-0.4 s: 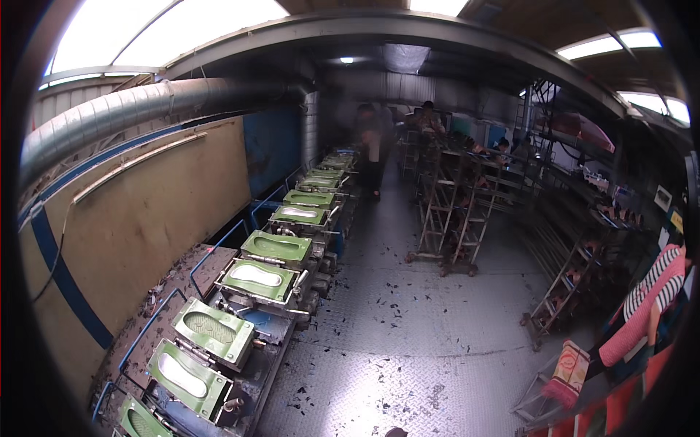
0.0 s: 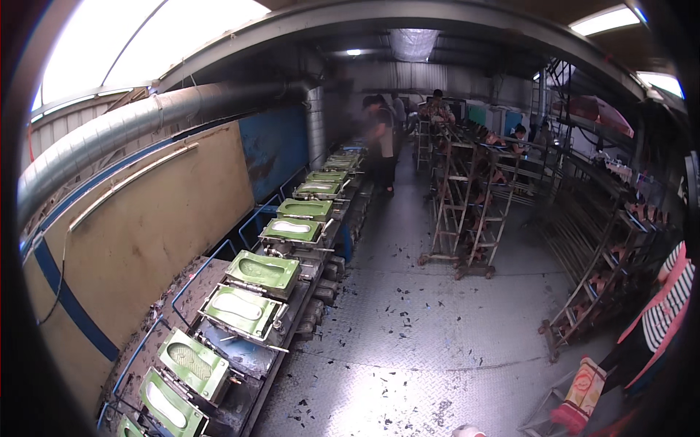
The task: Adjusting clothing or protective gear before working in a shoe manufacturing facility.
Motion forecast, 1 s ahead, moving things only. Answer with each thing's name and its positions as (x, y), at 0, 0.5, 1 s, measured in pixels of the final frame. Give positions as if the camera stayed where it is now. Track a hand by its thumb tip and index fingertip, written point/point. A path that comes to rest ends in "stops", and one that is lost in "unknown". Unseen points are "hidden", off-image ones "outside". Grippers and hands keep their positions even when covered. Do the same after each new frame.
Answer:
left hand: outside (320, 394)/(319, 396) (358, 303)/(356, 306)
right hand: outside (452, 426)/(454, 425) (436, 372)/(439, 372)

